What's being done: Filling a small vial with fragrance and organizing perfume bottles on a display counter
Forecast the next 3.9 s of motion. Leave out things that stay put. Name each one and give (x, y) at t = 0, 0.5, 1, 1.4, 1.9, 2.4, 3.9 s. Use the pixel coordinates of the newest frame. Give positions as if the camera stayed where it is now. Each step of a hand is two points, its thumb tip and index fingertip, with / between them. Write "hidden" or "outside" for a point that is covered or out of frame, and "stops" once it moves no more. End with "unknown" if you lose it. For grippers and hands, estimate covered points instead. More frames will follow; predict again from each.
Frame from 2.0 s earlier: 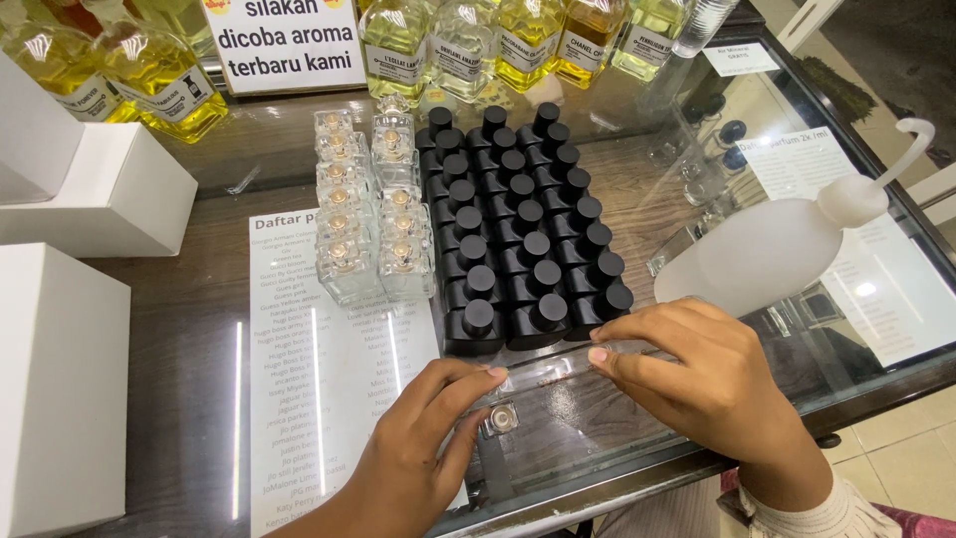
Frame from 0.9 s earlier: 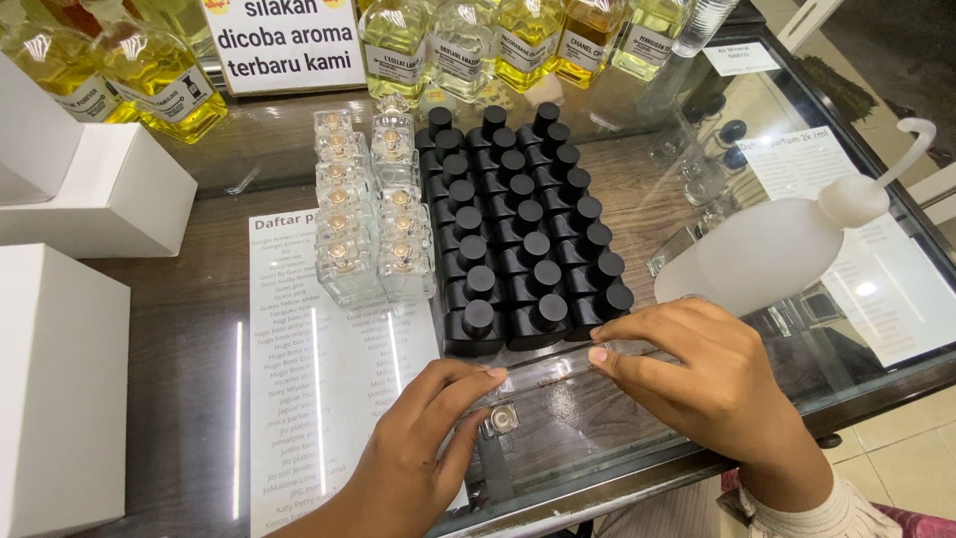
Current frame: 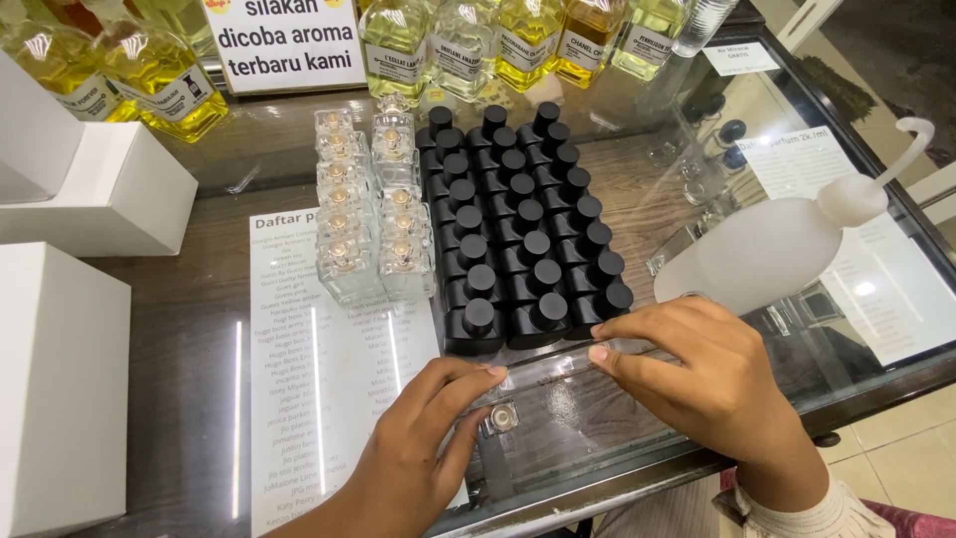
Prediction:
glass measuring cylinder: (586, 356) (585, 355) (586, 355) (586, 354) (585, 355) (584, 357) (576, 373)
clear square glass perfume bottle: (472, 398) (472, 397) (471, 397) (472, 396) (472, 397) (462, 403) (439, 413)
left hand: (483, 410)/(500, 371) (483, 410)/(501, 370) (484, 411)/(501, 369) (482, 410)/(499, 371) (481, 409)/(498, 370) (481, 415)/(482, 361) (469, 424)/(454, 349)
right hand: (601, 356)/(604, 355) (599, 353)/(612, 360) (606, 351)/(608, 357) (611, 351)/(603, 353) (613, 349)/(599, 352) (608, 353)/(601, 362) (595, 376)/(588, 368)

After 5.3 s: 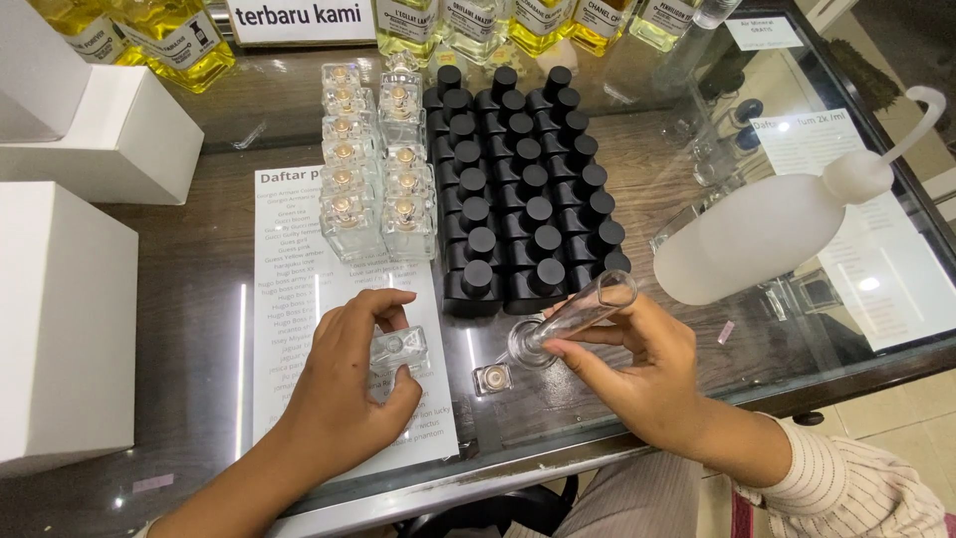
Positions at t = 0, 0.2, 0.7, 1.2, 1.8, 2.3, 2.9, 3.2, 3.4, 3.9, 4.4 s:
clear square glass perfume bottle: (396, 354) (398, 358) (405, 371) (400, 412) (445, 473) (445, 471) (447, 487) (463, 485) (482, 479) (469, 492) (487, 498)
clear and gold spray cap: (493, 378) (493, 378) (493, 378) (502, 427) (562, 474) (569, 491) (488, 491) (502, 480) (513, 488) (519, 490) (525, 492)
left hand: (402, 375)/(410, 305) (407, 380)/(418, 315) (436, 390)/(420, 360) (444, 429)/(424, 402) (485, 490)/(476, 436) (488, 489)/(478, 434) (499, 491)/(497, 450) (488, 487)/(489, 435) (490, 494)/(492, 459) (514, 490)/(523, 484) (521, 483)/(527, 491)
right hand: (547, 350)/(571, 319) (583, 373)/(626, 321) (502, 415)/(508, 362) (495, 449)/(516, 424) (558, 494)/(542, 455) (546, 503)/(536, 460) (522, 501)/(458, 472) outside/(491, 443) outside/(550, 480) outside/(501, 478) (519, 535)/(539, 469)

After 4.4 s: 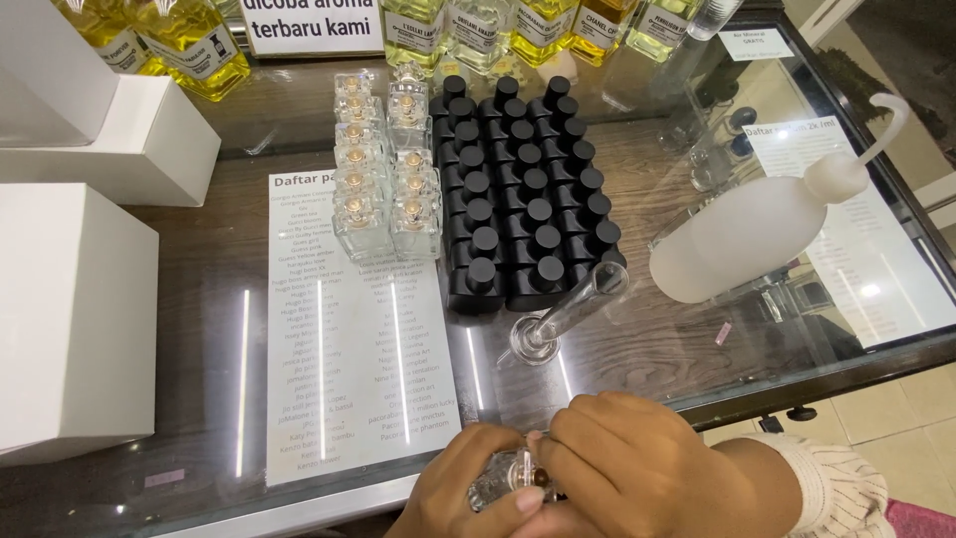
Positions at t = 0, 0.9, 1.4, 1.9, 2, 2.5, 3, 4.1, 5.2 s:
clear square glass perfume bottle: (493, 481) (499, 496) (497, 491) (498, 486) (498, 486) (502, 485) (500, 478) (337, 309) (419, 103)
clear and gold spray cap: (529, 472) (535, 488) (533, 486) (534, 478) (534, 479) (544, 478) (535, 468) (340, 293) (419, 78)
left hand: (524, 469)/(531, 474) (525, 515)/(507, 464) (528, 512)/(484, 415) (527, 500)/(483, 410) (531, 504)/(486, 410) (532, 508)/(489, 405) (532, 490)/(494, 401) (362, 330)/(340, 294) (434, 121)/(433, 58)
right hand: (523, 509)/(542, 452) (515, 531)/(527, 466) (515, 527)/(507, 466) (510, 517)/(504, 464) (508, 517)/(502, 463) (513, 519)/(514, 454) (511, 502)/(502, 449) (560, 537)/(523, 504) (625, 520)/(585, 477)

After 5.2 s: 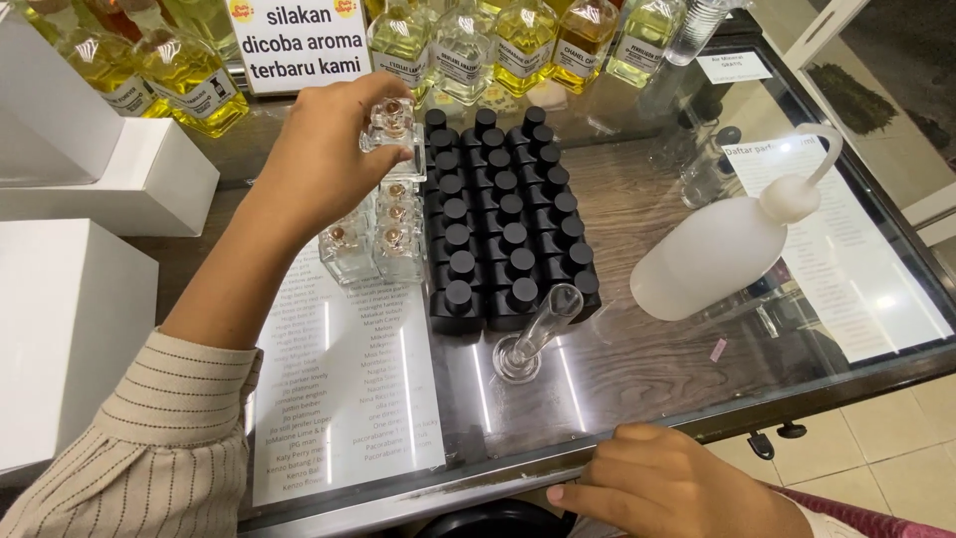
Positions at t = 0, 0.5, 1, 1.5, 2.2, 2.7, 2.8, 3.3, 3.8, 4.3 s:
glass measuring cylinder: (541, 329) (541, 329) (541, 329) (541, 329) (541, 329) (541, 329) (541, 329) (518, 350) (457, 376) (421, 376)
clear square glass perfume bottle: (391, 139) (388, 155) (396, 166) (395, 168) (391, 180) stops
clear and gold spray cap: (391, 117) (385, 141) (395, 152) (392, 160) (389, 171) stops
left hand: (409, 154)/(406, 97) (402, 166)/(398, 126) (398, 183)/(400, 145) (387, 186)/(391, 157) (390, 150)/(345, 153) (402, 386)/(379, 395) (412, 394)/(401, 381) (426, 385)/(394, 402) (410, 397)/(395, 404) (356, 336)/(356, 350)
right hand: (586, 536)/(551, 494) (585, 522)/(556, 488) (575, 517)/(564, 475) (594, 504)/(584, 463) (604, 504)/(598, 465) (569, 420)/(562, 360) (551, 419)/(544, 355) (504, 392)/(492, 360) (445, 415)/(460, 398) (424, 425)/(430, 389)

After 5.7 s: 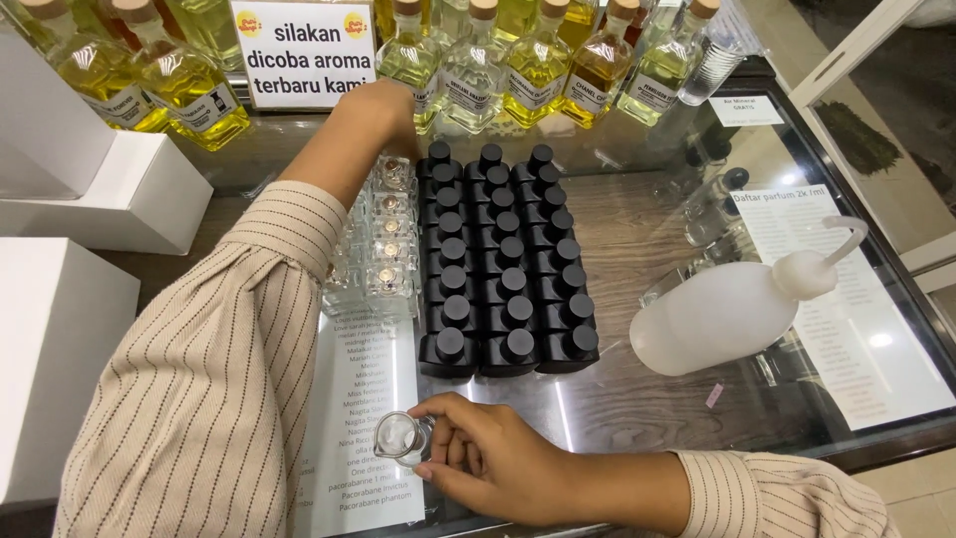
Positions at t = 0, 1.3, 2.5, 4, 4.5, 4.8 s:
glass measuring cylinder: (403, 438) (405, 430) (362, 434) stops
clear square glass perfume bottle: hidden (86, 71) (417, 516) (450, 502) (456, 497) (454, 494)
clear and gold spray cap: hidden hidden (421, 508) (476, 472) (470, 479) (483, 476)
left hand: (417, 160)/(396, 145) (165, 93)/(21, 52) outside/(402, 484) (486, 524)/(481, 490) (486, 514)/(482, 466) (492, 507)/(481, 476)
right hand: (423, 477)/(409, 419) (413, 476)/(417, 445) (463, 471)/(423, 462) (472, 497)/(440, 459) (477, 537)/(447, 484) (471, 523)/(463, 446)

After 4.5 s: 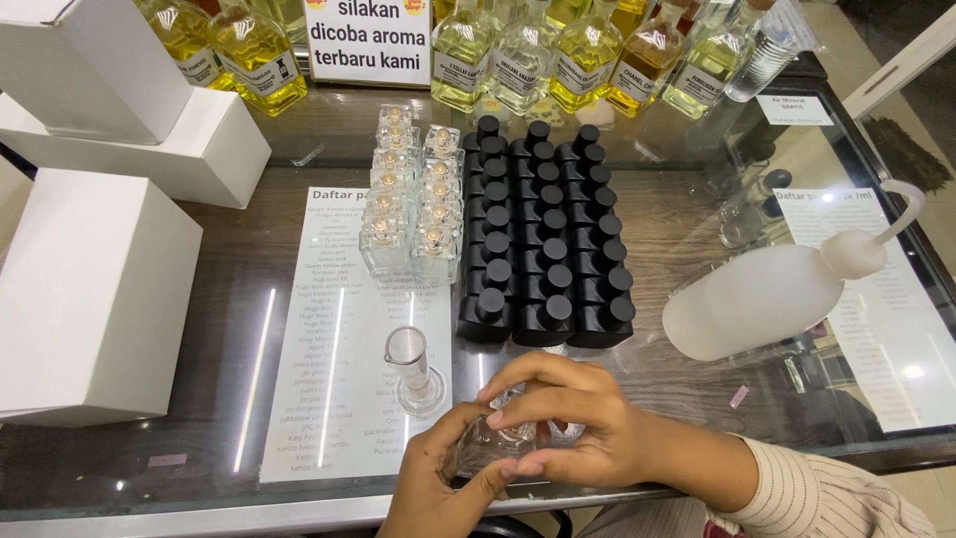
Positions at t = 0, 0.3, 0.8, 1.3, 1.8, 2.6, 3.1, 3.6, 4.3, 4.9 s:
clear square glass perfume bottle: (490, 447) (486, 447) (492, 451) (490, 450) (489, 449) (494, 449) (502, 448) (514, 455) (509, 424) (514, 420)
clear and gold spray cap: (515, 414) (525, 417) (566, 400) (592, 390) (601, 382) (549, 397) (541, 394) (573, 393) (533, 377) (525, 375)
left hand: (522, 459)/(518, 419) (526, 456)/(515, 430) (526, 460)/(520, 437) (522, 457)/(516, 438) (521, 457)/(514, 440) (523, 459)/(515, 438) (527, 466)/(518, 433) (540, 468)/(534, 432) (530, 437)/(522, 402) (526, 444)/(506, 391)
right hand: (520, 467)/(492, 419) (513, 456)/(505, 391) (564, 421)/(549, 369) (588, 410)/(578, 362) (600, 401)/(591, 352) (540, 418)/(523, 391) (532, 423)/(523, 394) (558, 427)/(585, 404) (534, 392)/(520, 372) (528, 398)/(518, 354)

